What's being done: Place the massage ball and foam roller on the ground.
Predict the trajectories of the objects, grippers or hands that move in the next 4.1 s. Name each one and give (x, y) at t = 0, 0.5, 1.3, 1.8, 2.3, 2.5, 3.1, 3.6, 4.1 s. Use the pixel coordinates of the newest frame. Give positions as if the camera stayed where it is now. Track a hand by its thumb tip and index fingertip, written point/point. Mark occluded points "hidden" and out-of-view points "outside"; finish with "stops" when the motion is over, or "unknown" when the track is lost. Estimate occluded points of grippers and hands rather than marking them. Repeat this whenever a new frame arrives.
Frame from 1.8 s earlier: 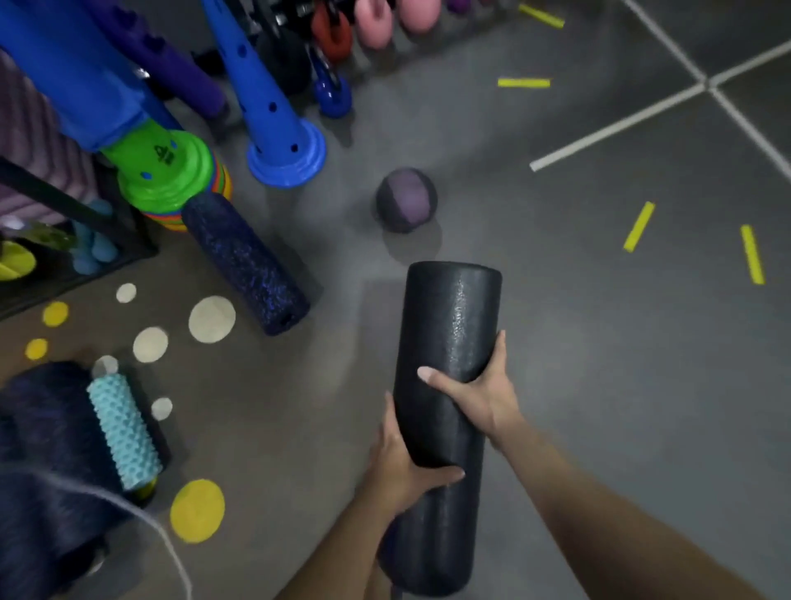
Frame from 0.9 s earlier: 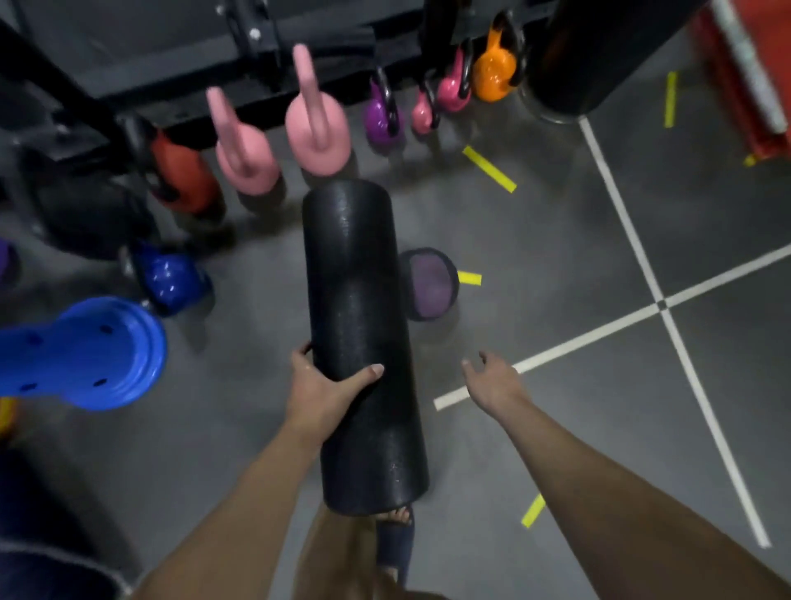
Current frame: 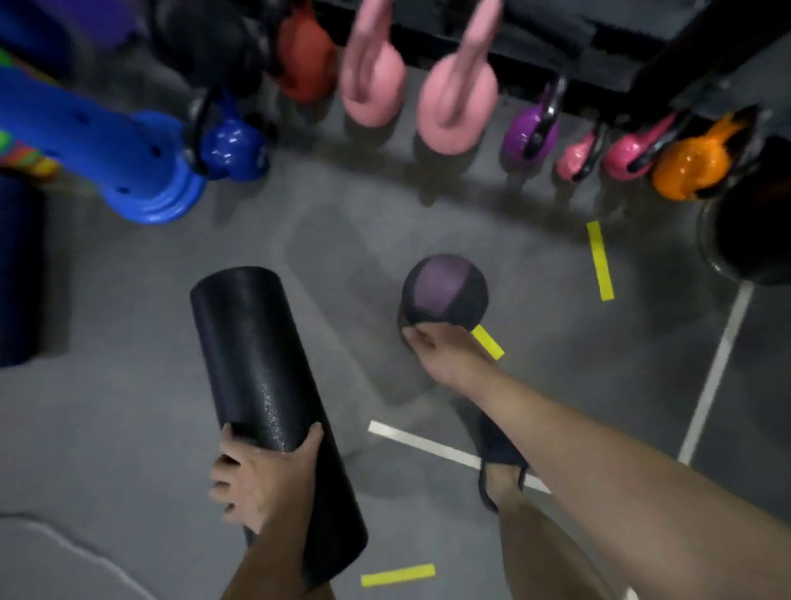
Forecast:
smooth black foam roller: (278, 421) (93, 482) outside outside outside stops
purple and black ball: (445, 297) (337, 282) (169, 312) (110, 346) (109, 354) (95, 355) outside outside outside
left hand: (326, 435)/(242, 438) (67, 508)/outside outside outside outside outside outside unknown
right hand: (410, 330)/(415, 354) (227, 359)/(243, 343) outside/(8, 323) outside outside outside unknown

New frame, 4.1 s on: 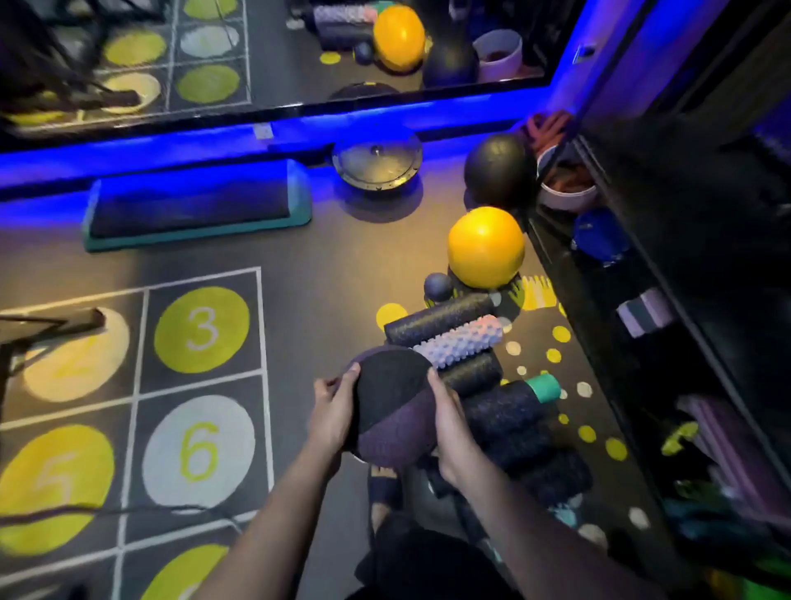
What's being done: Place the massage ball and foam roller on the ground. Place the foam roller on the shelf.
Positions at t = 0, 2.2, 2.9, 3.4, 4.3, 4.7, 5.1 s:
purple and black ball: (389, 406) (381, 277) stops
left hand: (356, 357)/(349, 378) (413, 171)/(422, 174) (532, 225)/(539, 237) (645, 425)/(646, 435) outside outside outside
right hand: (428, 367)/(424, 370) (439, 210)/(430, 219) (551, 302)/(527, 315) (662, 537)/(619, 551) outside outside outside

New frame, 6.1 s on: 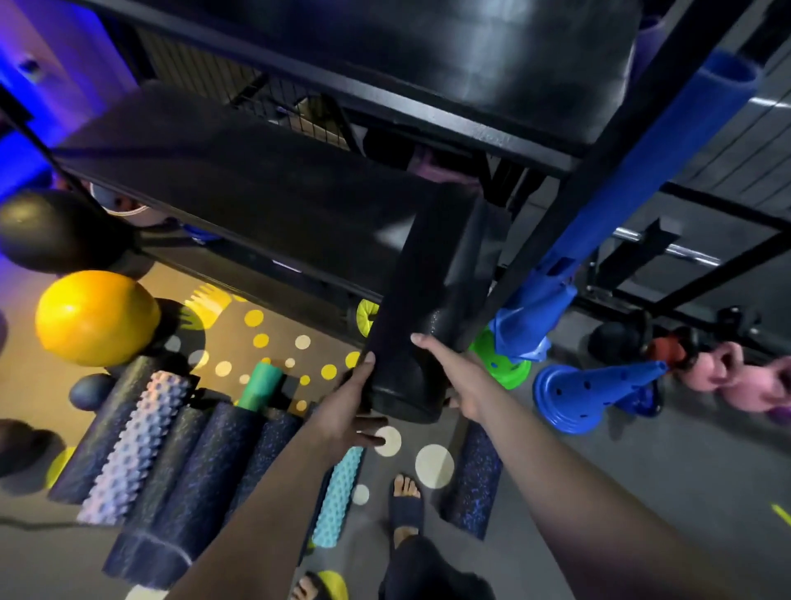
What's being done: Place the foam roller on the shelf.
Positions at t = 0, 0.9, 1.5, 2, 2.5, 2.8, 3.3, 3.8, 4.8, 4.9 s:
smooth black foam roller: (426, 301) (460, 249) hidden hidden hidden (474, 239) stops
blue-speckled black foam roller: (476, 482) (476, 482) (476, 482) (481, 447) (403, 453) (325, 385) (392, 257) (413, 219) (356, 196) (356, 196)
left hand: (377, 353)/(377, 372) (434, 322)/(436, 297) (450, 462)/(446, 449) (456, 498)/(457, 491) (399, 494)/(409, 522) (313, 453)/(326, 459) (357, 304)/(358, 327) (402, 251)/(367, 248) (367, 296)/(343, 281) (333, 347)/(317, 336)
right hand: (408, 337)/(421, 347) (461, 321)/(463, 315) (477, 481)/(494, 490) (461, 488)/(482, 494) (406, 501)/(415, 495) (312, 447)/(338, 427) (368, 275)/(392, 292) (432, 239)/(449, 243) (398, 296)/(417, 282) (367, 335)/(381, 326)

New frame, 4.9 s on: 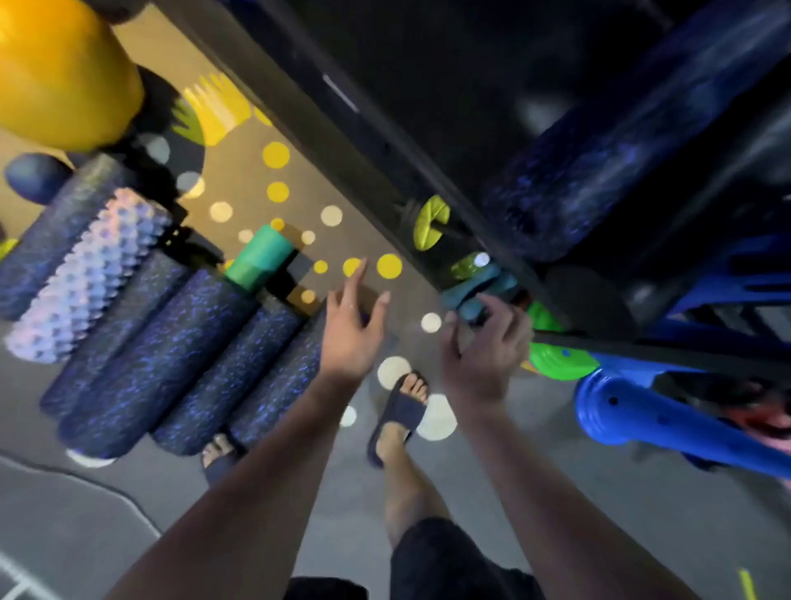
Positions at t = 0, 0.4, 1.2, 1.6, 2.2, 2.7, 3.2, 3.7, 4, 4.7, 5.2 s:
blue-speckled black foam roller: (282, 377) (282, 377) (220, 368) (213, 30) (748, 76) (688, 112) (668, 118) stops
blue-speckled black foam roller: (154, 362) (154, 362) (154, 362) (154, 362) (154, 362) (154, 362) (154, 362) (154, 362) (154, 362) (162, 347) (151, 353)
left hand: (390, 298)/(368, 263) (234, 402)/(235, 396) (209, 436)/(168, 392) (267, 285)/(103, 169) (668, 212)/(641, 30) (611, 226)/(603, 120) (439, 218)/(449, 201) (169, 431)/(165, 416) (109, 446)/(102, 430) (171, 401)/(126, 341) (157, 407)/(102, 352)
right hand: (460, 312)/(487, 301) (279, 390)/(310, 400) (196, 390)/(251, 397) (249, 127)/(359, 185) (658, 190)/(656, 178) (618, 253)/(639, 218) (544, 286)/(550, 270) (255, 418)/(273, 402) (188, 415)/(182, 424) (210, 378)/(223, 382) (189, 368)/(249, 366)

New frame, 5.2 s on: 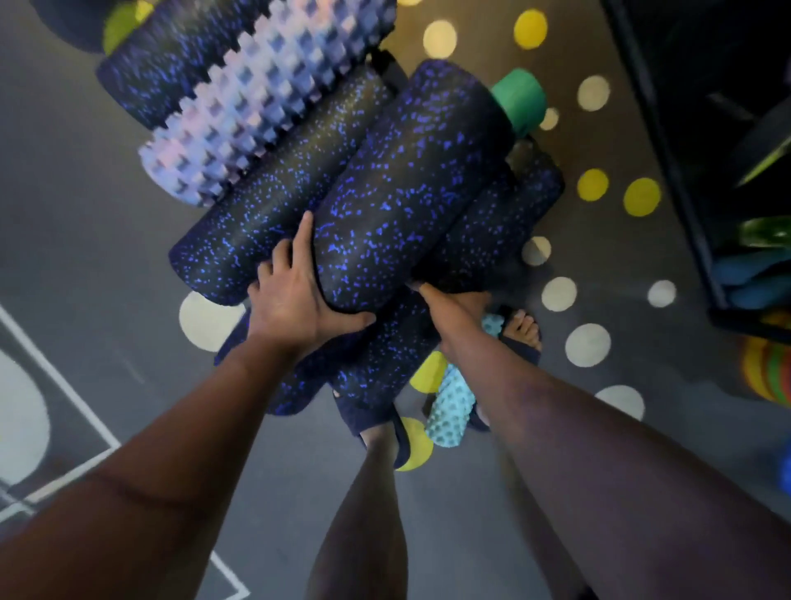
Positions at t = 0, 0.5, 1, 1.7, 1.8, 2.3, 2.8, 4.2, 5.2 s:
blue-speckled black foam roller: (371, 235) (582, 127) hidden hidden hidden hidden hidden hidden hidden
blue-speckled black foam roller: (445, 291) outside hidden hidden hidden hidden hidden hidden hidden
knobby pink and lavender foam roller: (266, 93) (266, 93) (266, 93) (266, 93) (266, 93) (266, 93) (266, 93) outside hidden
smooth green foam roller: (517, 103) (517, 103) (517, 103) (517, 103) (517, 103) (517, 103) (517, 103) outside hidden

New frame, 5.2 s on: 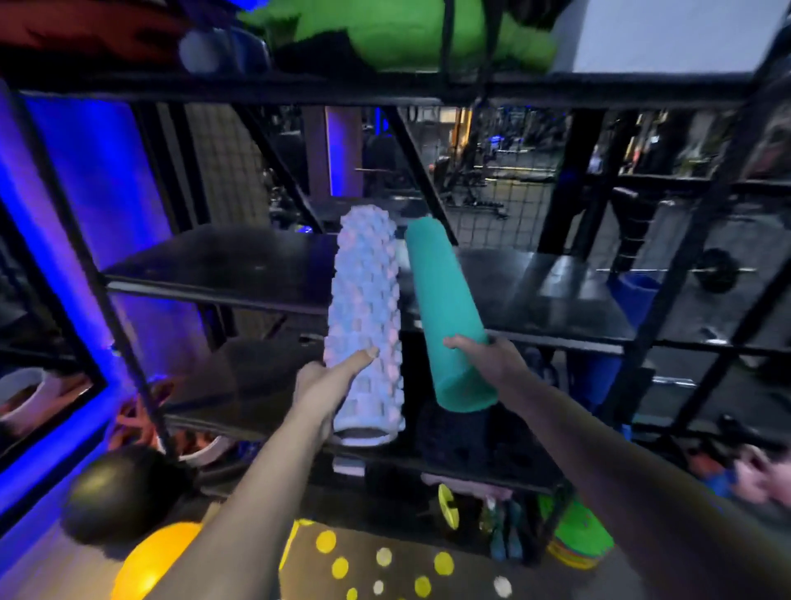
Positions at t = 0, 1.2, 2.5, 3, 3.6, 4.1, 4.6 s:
knobby pink and lavender foam roller: (366, 324) (518, 286) hidden hidden hidden hidden hidden
smooth green foam roller: (447, 312) (573, 284) hidden hidden hidden hidden hidden
blue-speckled black foam roller: outside outside outside outside outside outside (280, 480)
blue-speckled black foam roller: outside outside outside outside outside outside (337, 501)
left hand: (378, 355)/(362, 371) (558, 265)/(531, 272) outside outside outside outside (298, 490)/(253, 477)
right hand: (441, 341)/(459, 351) (577, 284)/(608, 287) outside outside outside outside (320, 489)/(364, 469)

